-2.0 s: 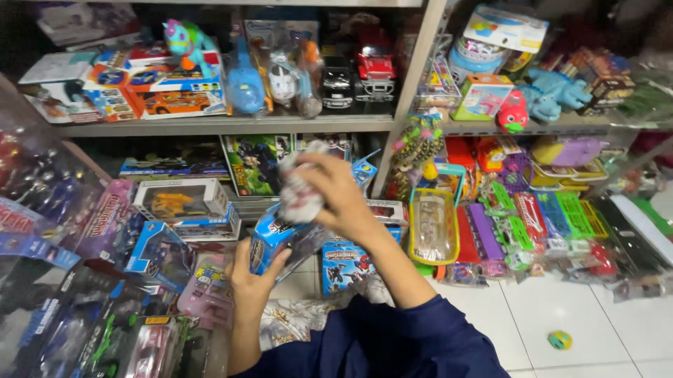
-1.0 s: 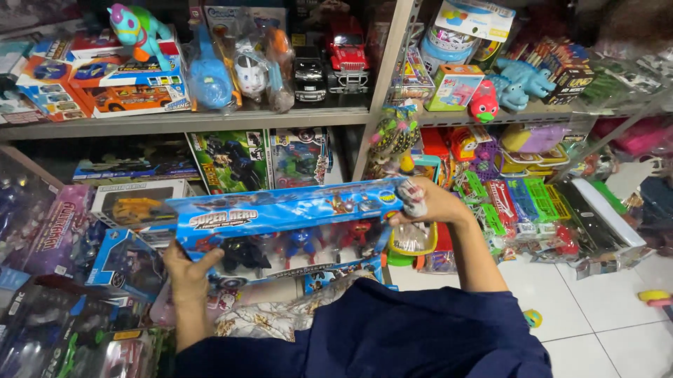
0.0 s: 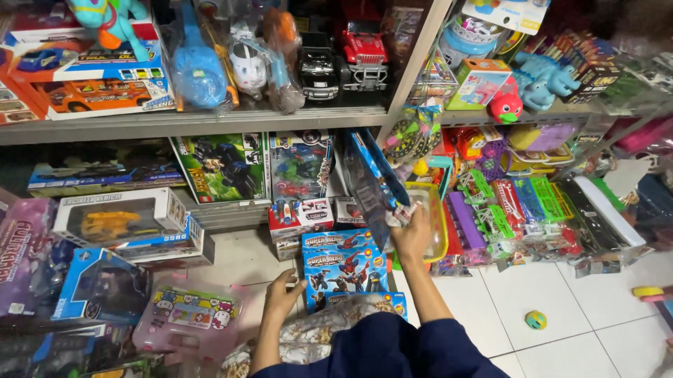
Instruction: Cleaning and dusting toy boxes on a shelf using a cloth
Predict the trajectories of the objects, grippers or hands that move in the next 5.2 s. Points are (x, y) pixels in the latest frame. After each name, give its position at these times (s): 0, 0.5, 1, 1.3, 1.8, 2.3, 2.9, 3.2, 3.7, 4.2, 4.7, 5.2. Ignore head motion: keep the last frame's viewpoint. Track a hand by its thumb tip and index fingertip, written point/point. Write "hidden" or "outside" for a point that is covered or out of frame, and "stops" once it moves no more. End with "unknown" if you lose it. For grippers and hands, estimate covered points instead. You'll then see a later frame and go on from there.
white and red checked cloth: (401, 215) (374, 182) (360, 182) (349, 178) (344, 164) (341, 164) (391, 275) (376, 297) (356, 298) (367, 270) (403, 272) (427, 256)
blue Super Hero figure box: (373, 184) (349, 153) (347, 158) hidden hidden hidden (348, 147) stops
blue Super Hero figure box: (336, 240) (336, 240) (336, 240) (336, 240) (336, 240) (336, 240) (336, 240) (336, 240) (336, 240) (344, 239) (383, 224) (303, 237)
left hand: (305, 284)/(293, 270) (310, 287)/(303, 270) (313, 302)/(305, 284) (312, 308)/(312, 283) (321, 304)/(313, 288) (317, 304)/(307, 291) (314, 325)/(307, 300) (310, 330)/(305, 304) (316, 331)/(307, 307) (298, 319)/(294, 296) (255, 252)/(282, 258) (255, 279)/(247, 250)
right hand: (394, 213)/(409, 208) (369, 184)/(383, 176) (355, 180)/(369, 178) (347, 185)/(363, 175) (347, 167)/(352, 165) (343, 172)/(348, 167) (390, 277)/(381, 267) (379, 311)/(373, 298) (355, 305)/(353, 296) (372, 267)/(369, 264) (396, 279)/(384, 266) (411, 260)/(408, 236)

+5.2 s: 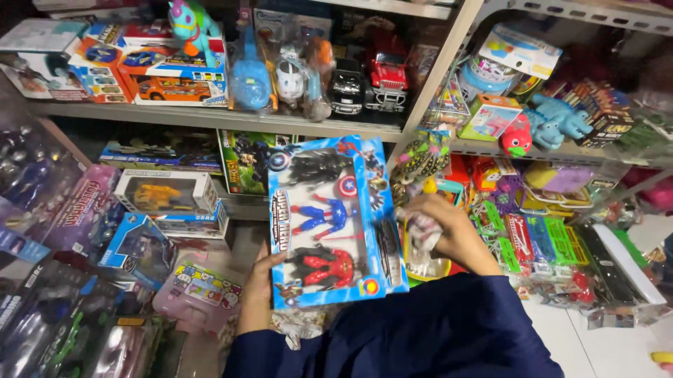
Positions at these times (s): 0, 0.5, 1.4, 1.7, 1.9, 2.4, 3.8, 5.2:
white and red checked cloth: (423, 231) (304, 238) (263, 163) (301, 117) (327, 106) (335, 147) (282, 193) (353, 114)
blue Super Hero figure box: (328, 223) (301, 173) (329, 194) (314, 208) (317, 208) (300, 199) (306, 171) (317, 193)
left hand: (286, 255)/(281, 233) (298, 227)/(272, 204) (321, 253)/(303, 217) (317, 263)/(302, 228) (308, 263)/(294, 226) (281, 252)/(266, 226) (307, 238)/(285, 223) (290, 241)/(272, 226)
right hand: (410, 234)/(409, 214) (304, 253)/(300, 217) (260, 183)/(247, 158) (302, 129)/(313, 125) (329, 121)/(330, 113) (343, 159)/(341, 151) (264, 221)/(272, 198) (351, 126)/(351, 102)

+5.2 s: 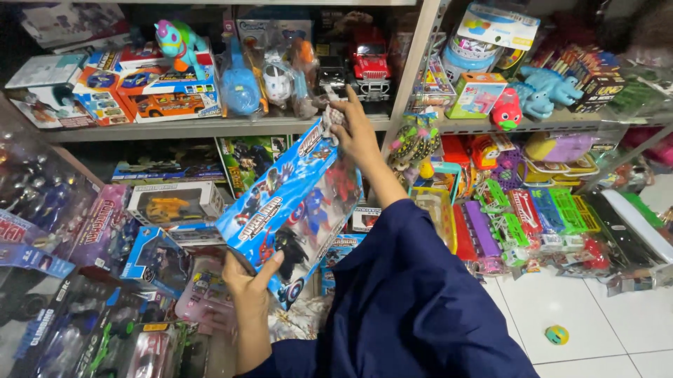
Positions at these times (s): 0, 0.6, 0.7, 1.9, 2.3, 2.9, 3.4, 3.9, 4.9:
white and red checked cloth: (332, 119) (336, 119) (332, 124) (344, 147) (268, 228) (299, 191) (353, 148) (269, 158) (339, 148)
blue Super Hero figure box: (294, 210) (297, 206) (293, 209) (303, 212) (306, 194) (293, 207) (280, 217) (287, 204) (269, 208)
left hand: (275, 258)/(255, 245) (291, 266)/(274, 256) (290, 265)/(272, 254) (295, 259)/(278, 244) (286, 262)/(272, 244) (290, 265)/(271, 250) (260, 265)/(236, 248) (253, 266)/(237, 249) (225, 269)/(214, 252)
right hand: (332, 131)/(329, 106) (333, 129)/(342, 114) (322, 143)/(325, 134) (335, 146)/(341, 142) (265, 231)/(268, 213) (300, 193)/(301, 173) (351, 153)/(348, 131) (293, 189)/(287, 165) (329, 172)/(334, 152)

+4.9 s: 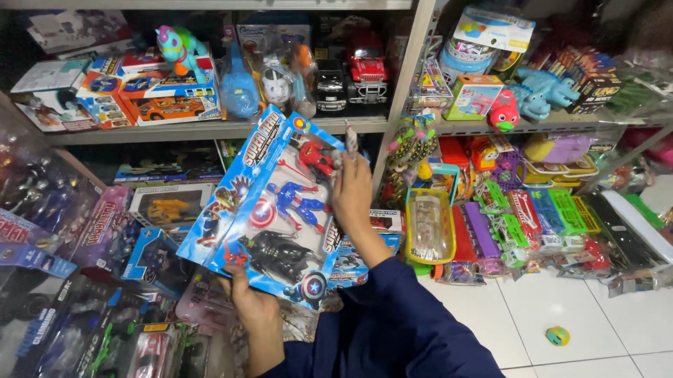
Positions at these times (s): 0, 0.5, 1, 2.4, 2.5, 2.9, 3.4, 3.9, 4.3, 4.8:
white and red checked cloth: (345, 150) (307, 136) (255, 183) (345, 191) (325, 211) (306, 233) (337, 189) (254, 223) (265, 207) (277, 77)
blue Super Hero figure box: (276, 208) (283, 207) (289, 200) (276, 198) (274, 196) (308, 214) (268, 205) (279, 203) (284, 200) (310, 200)
left hand: (231, 267)/(220, 250) (236, 268)/(225, 249) (234, 260)/(234, 241) (238, 230)/(218, 224) (259, 224)/(236, 208) (260, 212)/(271, 208) (240, 241)/(244, 229) (245, 250)/(264, 237) (257, 238)/(276, 230) (301, 250)/(306, 246)
right hand: (335, 174)/(340, 154) (315, 158)/(314, 135) (261, 234)/(251, 208) (317, 201)/(328, 158) (310, 215)/(314, 177) (300, 257)/(285, 247) (330, 211)/(325, 192) (261, 275)/(242, 241) (264, 245)/(247, 213) (274, 99)/(279, 87)

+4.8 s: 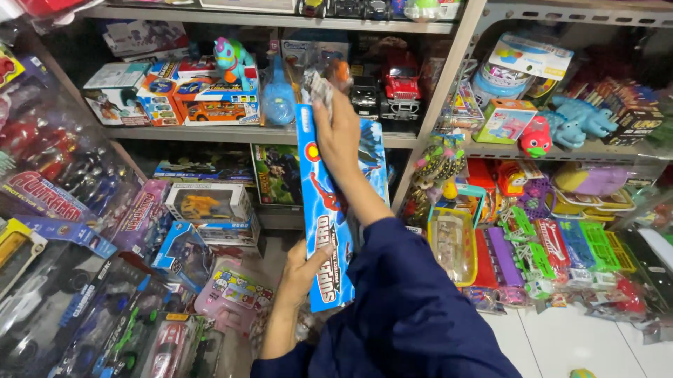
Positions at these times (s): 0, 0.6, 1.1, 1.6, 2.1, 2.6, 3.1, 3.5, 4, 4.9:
white and red checked cloth: (319, 89) (334, 87) (344, 102) (290, 195) (295, 168) (289, 174) (329, 170) (296, 217) (315, 159) (319, 118)
blue Super Hero figure box: (339, 205) (316, 214) (318, 220) (274, 202) (252, 206) (211, 205) (217, 199) (211, 194) (223, 211) (291, 223)
left hand: (327, 251)/(332, 248) (303, 271)/(309, 263) (297, 269)/(303, 270) (267, 255)/(273, 242) (254, 267)/(259, 257) (229, 273)/(230, 252) (233, 261)/(233, 241) (219, 250)/(214, 232) (234, 266)/(230, 248) (276, 277)/(285, 269)
right hand: (315, 108)/(320, 98) (331, 98)/(338, 102) (346, 107)/(346, 104) (277, 223)/(273, 192) (290, 191)/(297, 162) (290, 195)/(284, 172) (327, 185)/(328, 170) (287, 256)/(293, 219) (321, 174)/(320, 157) (314, 131)/(317, 106)

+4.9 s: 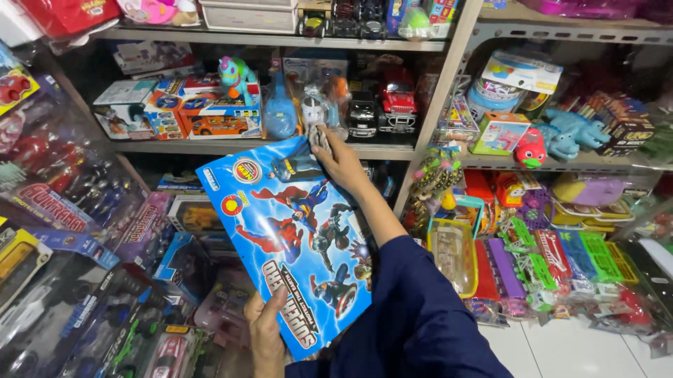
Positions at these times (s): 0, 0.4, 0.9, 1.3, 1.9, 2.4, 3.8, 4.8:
white and red checked cloth: (320, 139) (329, 159) (305, 187) (289, 141) (336, 211) (381, 250) hidden hidden
blue Super Hero figure box: (294, 239) (285, 224) (306, 222) (324, 237) (257, 215) (316, 200) (401, 207) (396, 193)
left hand: (281, 293)/(289, 285) (279, 276)/(284, 266) (292, 268)/(297, 256) (313, 278)/(318, 268) (252, 262)/(252, 246) (327, 233)/(332, 235) (360, 312)/(357, 299) (348, 339)/(355, 318)
right hand: (314, 150)/(317, 128) (331, 185)/(335, 160) (281, 230)/(277, 200) (282, 178)/(279, 154) (329, 238)/(328, 223) (354, 286)/(370, 254) (402, 240)/(410, 241) (388, 194)/(400, 193)

